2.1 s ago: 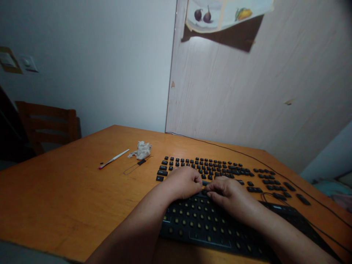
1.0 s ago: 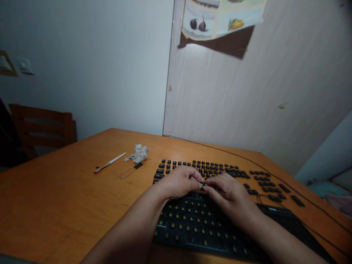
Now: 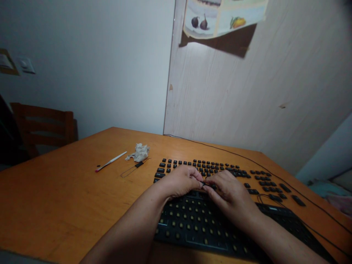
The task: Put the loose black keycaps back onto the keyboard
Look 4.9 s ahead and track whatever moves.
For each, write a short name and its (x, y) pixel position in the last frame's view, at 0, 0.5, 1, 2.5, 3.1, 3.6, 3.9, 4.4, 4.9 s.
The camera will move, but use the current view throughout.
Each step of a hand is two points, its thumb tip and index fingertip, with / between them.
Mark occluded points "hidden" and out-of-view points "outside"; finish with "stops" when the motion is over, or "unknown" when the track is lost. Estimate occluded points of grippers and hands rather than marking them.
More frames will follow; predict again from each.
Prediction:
small black keycap: (203, 183) (203, 187) (201, 193) (203, 195) hidden hidden hidden hidden hidden
left hand: (204, 189)/(202, 184) (198, 186)/(200, 186) (196, 189)/(198, 190) (199, 194)/(197, 196) (195, 182)/(195, 188) (190, 172)/(189, 179) (187, 165)/(185, 172) (181, 155)/(181, 159) (167, 134)/(165, 136)
right hand: (208, 189)/(204, 188) (208, 193)/(206, 194) (207, 195)/(206, 199) (212, 196)/(208, 204) (213, 195)/(210, 202) (211, 198)/(208, 204) (211, 199)/(206, 205) (212, 195)/(206, 200) (218, 186)/(211, 190)

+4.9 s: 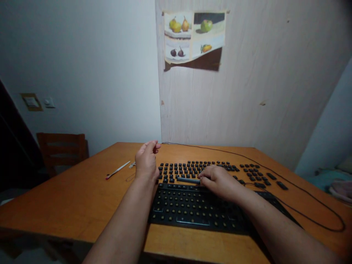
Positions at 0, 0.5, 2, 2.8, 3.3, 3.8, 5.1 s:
small black keycap: hidden hidden (186, 160) (186, 160) (179, 160) (164, 149) (175, 150)
left hand: (156, 142)/(157, 143) (153, 145)/(152, 147) (162, 147)/(161, 149) (163, 147)/(163, 149) (164, 148)/(164, 150) (183, 156)/(182, 159) (196, 171)/(196, 168)
right hand: (203, 179)/(199, 183) (202, 193)/(196, 196) (200, 160)/(199, 161) (191, 160)/(191, 157) (190, 162)/(192, 161) (191, 159)/(192, 160) (202, 173)/(197, 169)

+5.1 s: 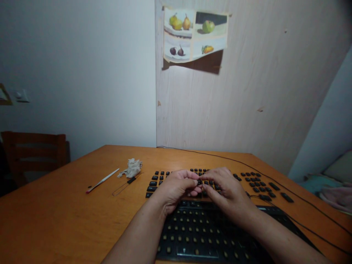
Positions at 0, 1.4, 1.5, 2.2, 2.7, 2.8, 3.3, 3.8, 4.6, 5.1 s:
small black keycap: (200, 182) (193, 202) (191, 203) (186, 206) (185, 207) (185, 207) (185, 206) (185, 207) (187, 207) hidden
left hand: (198, 184)/(198, 180) (190, 186)/(191, 187) (190, 186)/(191, 189) (192, 193)/(194, 197) (195, 201)/(195, 206) stops
right hand: (207, 186)/(200, 182) (206, 200)/(204, 203) (205, 201)/(203, 203) (204, 204)/(204, 206) (204, 204)/(203, 206) (204, 204)/(203, 207) (205, 204)/(204, 206) (205, 204)/(204, 206) (206, 205)/(203, 211) (209, 213)/(201, 212)

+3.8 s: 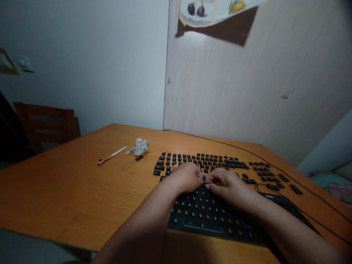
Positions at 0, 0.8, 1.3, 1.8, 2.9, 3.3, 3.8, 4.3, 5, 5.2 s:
left hand: (202, 181)/(200, 186) (204, 181)/(201, 186) (203, 181)/(201, 186) (202, 177)/(199, 184) (195, 170)/(193, 176) (194, 167)/(191, 175) (188, 149)/(189, 148) (172, 139)/(170, 137) stops
right hand: (210, 186)/(209, 188) (212, 187)/(208, 191) (214, 193)/(206, 192) (216, 191)/(212, 193) (215, 191)/(213, 197) (215, 191)/(213, 197) (214, 188)/(208, 192) (214, 185)/(206, 187) (217, 188)/(209, 192) (218, 178)/(209, 178)

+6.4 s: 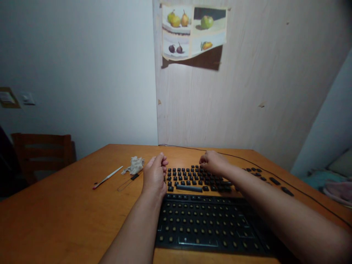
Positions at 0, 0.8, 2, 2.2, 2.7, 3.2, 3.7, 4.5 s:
small black keycap: (201, 166) (194, 169) (202, 178) (203, 179) (203, 182) (204, 182) (203, 182) (206, 190)
left hand: (166, 153)/(165, 159) (167, 154)/(168, 160) (202, 174)/(200, 179) (204, 180)/(200, 179) (206, 183)/(201, 177) (206, 184)/(202, 177) (205, 185)/(202, 178) (198, 181)/(199, 181)
right hand: (203, 164)/(201, 165) (194, 167)/(194, 166) (205, 179)/(204, 182) (206, 182)/(203, 184) (207, 186)/(205, 185) (209, 187)/(206, 185) (208, 187)/(206, 186) (210, 192)/(210, 194)

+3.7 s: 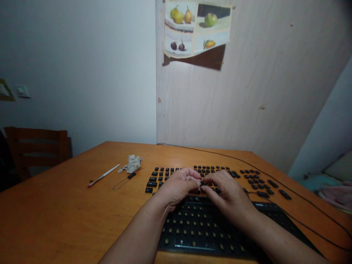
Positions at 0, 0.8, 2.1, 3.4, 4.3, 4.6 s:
small black keycap: (201, 183) (203, 191) (202, 197) (202, 198) hidden hidden
left hand: (203, 186)/(200, 179) (196, 182)/(197, 181) (201, 195)/(198, 200) (200, 196)/(199, 201) (191, 180)/(191, 185) (187, 171)/(187, 177)
right hand: (206, 188)/(204, 187) (208, 193)/(207, 195) (209, 201)/(207, 202) (208, 200)/(209, 205) (213, 204)/(210, 211) (212, 204)/(209, 211)

